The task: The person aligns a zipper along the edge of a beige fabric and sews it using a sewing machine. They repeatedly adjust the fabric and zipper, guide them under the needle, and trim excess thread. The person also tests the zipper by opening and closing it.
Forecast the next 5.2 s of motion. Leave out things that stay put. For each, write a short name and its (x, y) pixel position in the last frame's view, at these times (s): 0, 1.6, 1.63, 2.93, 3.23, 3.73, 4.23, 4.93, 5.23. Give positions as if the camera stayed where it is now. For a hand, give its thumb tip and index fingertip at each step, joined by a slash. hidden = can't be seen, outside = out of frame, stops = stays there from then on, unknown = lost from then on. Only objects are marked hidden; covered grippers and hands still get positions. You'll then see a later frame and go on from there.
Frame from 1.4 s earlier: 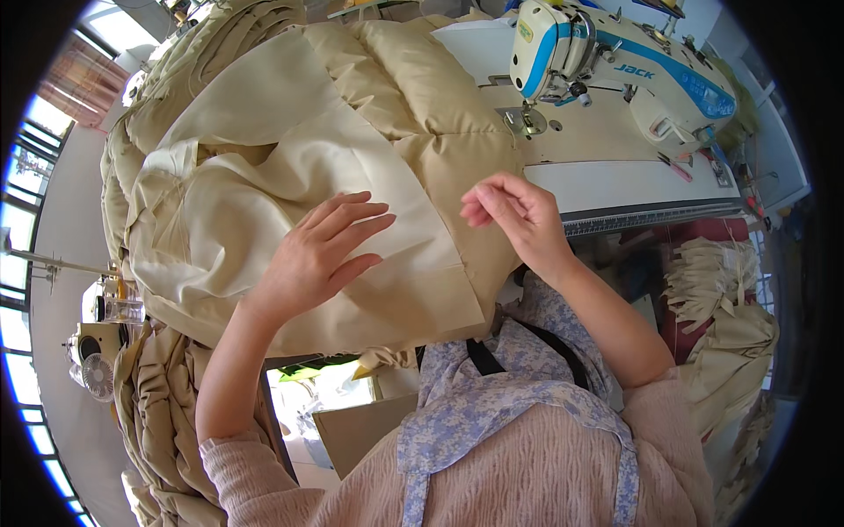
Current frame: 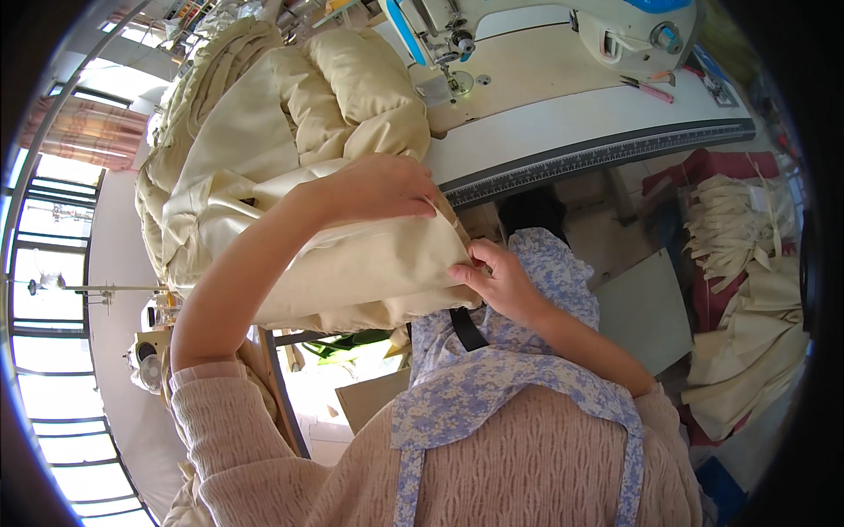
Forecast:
beige padded jacket with lining: (316, 178) (320, 214) (320, 215) (287, 180) (286, 181) (294, 172) stops
left hand: (430, 216)/(425, 209) (384, 178)/(372, 172) (384, 178)/(372, 172) (410, 242)/(392, 227) (406, 237)/(392, 227) (396, 222)/(382, 211) (396, 215)/(391, 211) (391, 215)/(383, 209) (396, 204)/(390, 200)
right hand: (447, 273)/(455, 266) (466, 274)/(465, 277) (466, 274)/(466, 277) (461, 290)/(474, 287) (458, 290)/(469, 272) (451, 299)/(461, 287) (469, 284)/(481, 286) (474, 277)/(475, 273) (473, 276)/(471, 275)

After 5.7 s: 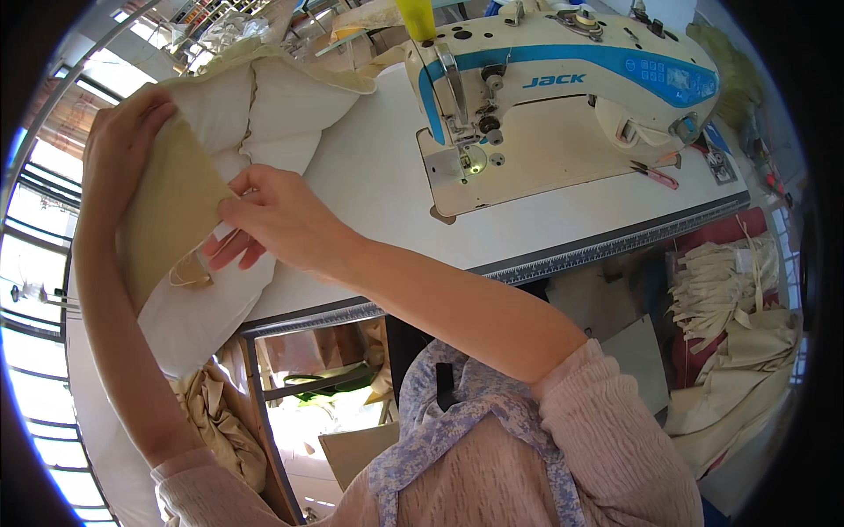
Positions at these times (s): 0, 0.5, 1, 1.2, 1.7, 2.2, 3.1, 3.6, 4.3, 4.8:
beige padded jacket with lining: (204, 165) (290, 204) (293, 188) (296, 182) (287, 180) (303, 191) (303, 190) (294, 188) (288, 182) (269, 194)
left hand: (152, 134)/(152, 137) (438, 178)/(431, 172) (443, 158)/(451, 142) (449, 156)/(458, 137) (442, 154)/(452, 139) (458, 225)/(465, 197) (442, 231)/(462, 213) (435, 204)/(452, 187) (426, 184)/(443, 169) (434, 158)/(428, 145)
right hand: (217, 232)/(224, 234) (474, 243)/(468, 218) (474, 235)/(463, 202) (473, 231)/(464, 196) (469, 229)/(460, 196) (479, 224)/(475, 203) (489, 220)/(478, 210) (479, 194)/(469, 185) (480, 186)/(467, 180) (467, 492)/(367, 424)

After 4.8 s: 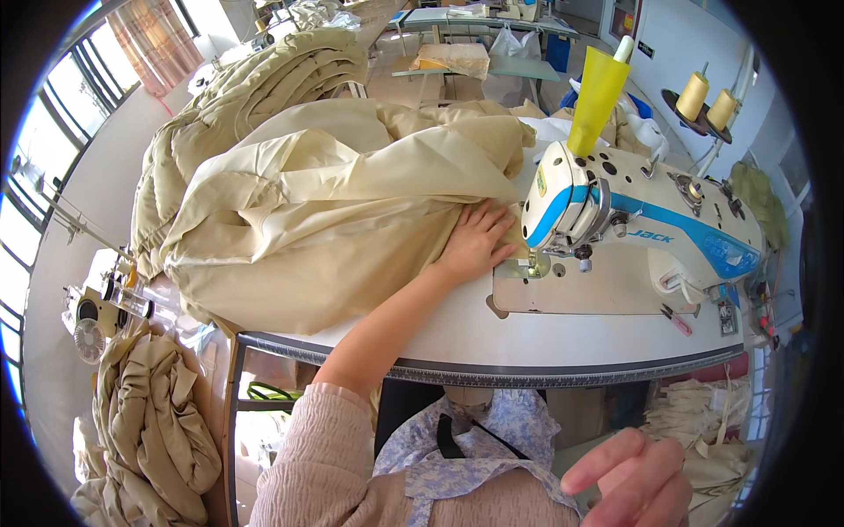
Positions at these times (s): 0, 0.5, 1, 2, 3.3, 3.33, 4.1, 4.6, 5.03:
beige padded jacket with lining: (336, 204) (304, 269) (319, 299) (323, 318) (323, 270) (327, 270) (297, 272) (281, 276) (260, 268)
left hand: (508, 244)/(507, 229) (321, 406)/(325, 411) (309, 475)/(311, 476) (211, 436)/(213, 430) (463, 323)/(451, 295) (458, 310)/(445, 293) (192, 241)/(202, 220) (170, 237)/(188, 220) (123, 229)/(139, 211)

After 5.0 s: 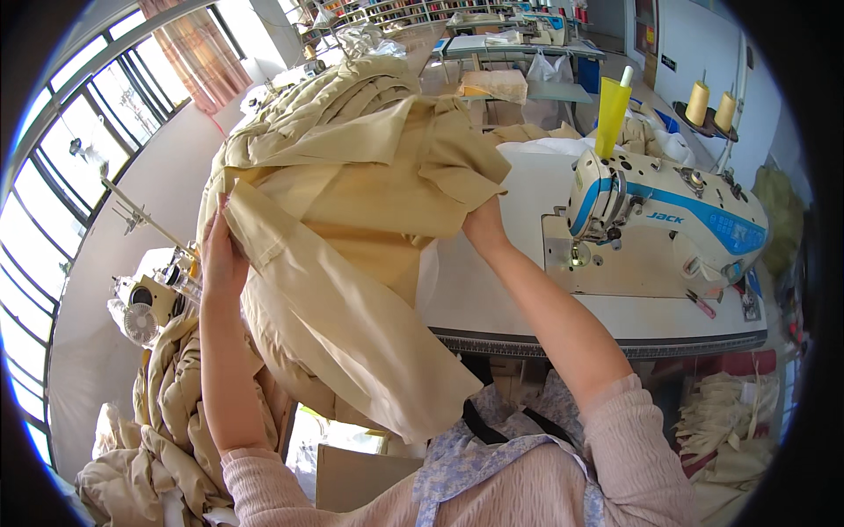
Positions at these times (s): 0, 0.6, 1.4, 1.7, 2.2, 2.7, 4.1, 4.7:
beige padded jacket with lining: (350, 250) (357, 271) (415, 246) (434, 249) (453, 246) (459, 260) (543, 283) (543, 283)
beige zipper: hidden hidden hidden hidden hidden hidden (750, 420) (722, 413)
left hand: (217, 210)/(233, 197) (425, 240)/(400, 181) (442, 82)/(446, 77) (533, 243)/(535, 236) (544, 242)/(545, 233) (549, 241)/(553, 229) (502, 285)/(518, 281) (575, 374)/(592, 370)
right hand: (443, 181)/(443, 170) (471, 144)/(465, 149) (455, 424)/(435, 417) (555, 422)/(541, 399) (549, 386)/(534, 370) (555, 412)/(541, 403) (714, 437)/(711, 441) (726, 427)/(722, 419)

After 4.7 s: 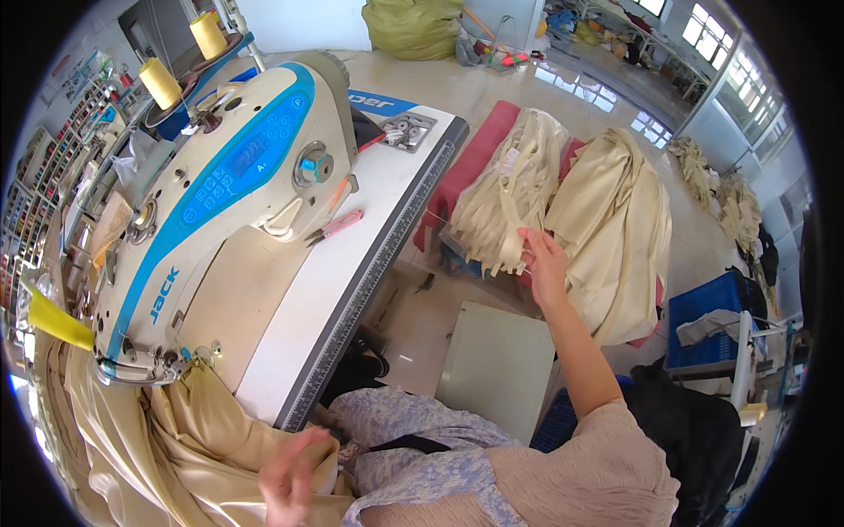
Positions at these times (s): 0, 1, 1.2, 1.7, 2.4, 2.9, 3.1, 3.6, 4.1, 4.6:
beige padded jacket with lining: (198, 441) outside outside outside stops
beige zipper: (512, 231) (205, 510) (235, 520) (261, 517) (270, 504) (269, 512) (268, 513) (266, 520) (268, 518) (272, 513)
left hand: (301, 461)/(310, 436) (103, 457)/(108, 439) (118, 462)/(123, 444) (210, 486)/(191, 477) (158, 456)/(186, 441) (182, 468)/(207, 461) (174, 471)/(187, 462) (177, 479)/(192, 472) (177, 480)/(191, 469) (182, 477)/(201, 466)
right hand: (533, 233)/(519, 232) outside (343, 516)/(352, 510) (293, 523)/(298, 510) (325, 479)/(328, 458) (174, 464)/(175, 449) (171, 461)/(172, 449) (186, 459)/(176, 470) (182, 466)/(172, 452) (200, 465)/(190, 474)

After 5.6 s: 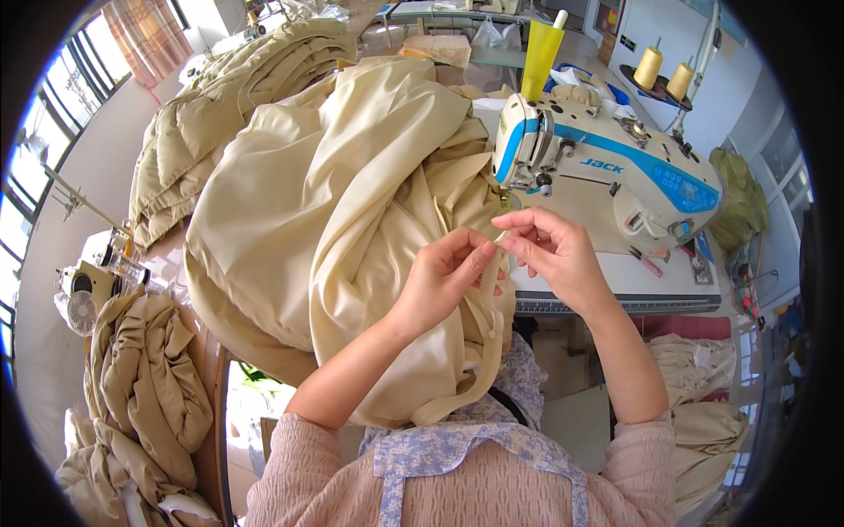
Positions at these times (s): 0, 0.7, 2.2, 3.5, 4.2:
beige padded jacket with lining: (346, 235) (346, 235) (373, 208) (384, 199) (383, 196)
beige zipper: (491, 332) (493, 337) (513, 312) stops
left hand: (489, 247)/(494, 256) (489, 247)/(495, 256) (493, 259)/(500, 245) (490, 261)/(504, 250) (493, 254)/(503, 239)
right hand: (504, 243)/(497, 229) (509, 253)/(510, 244) (508, 228)/(507, 230) (509, 223)/(513, 225) (510, 225)/(514, 225)

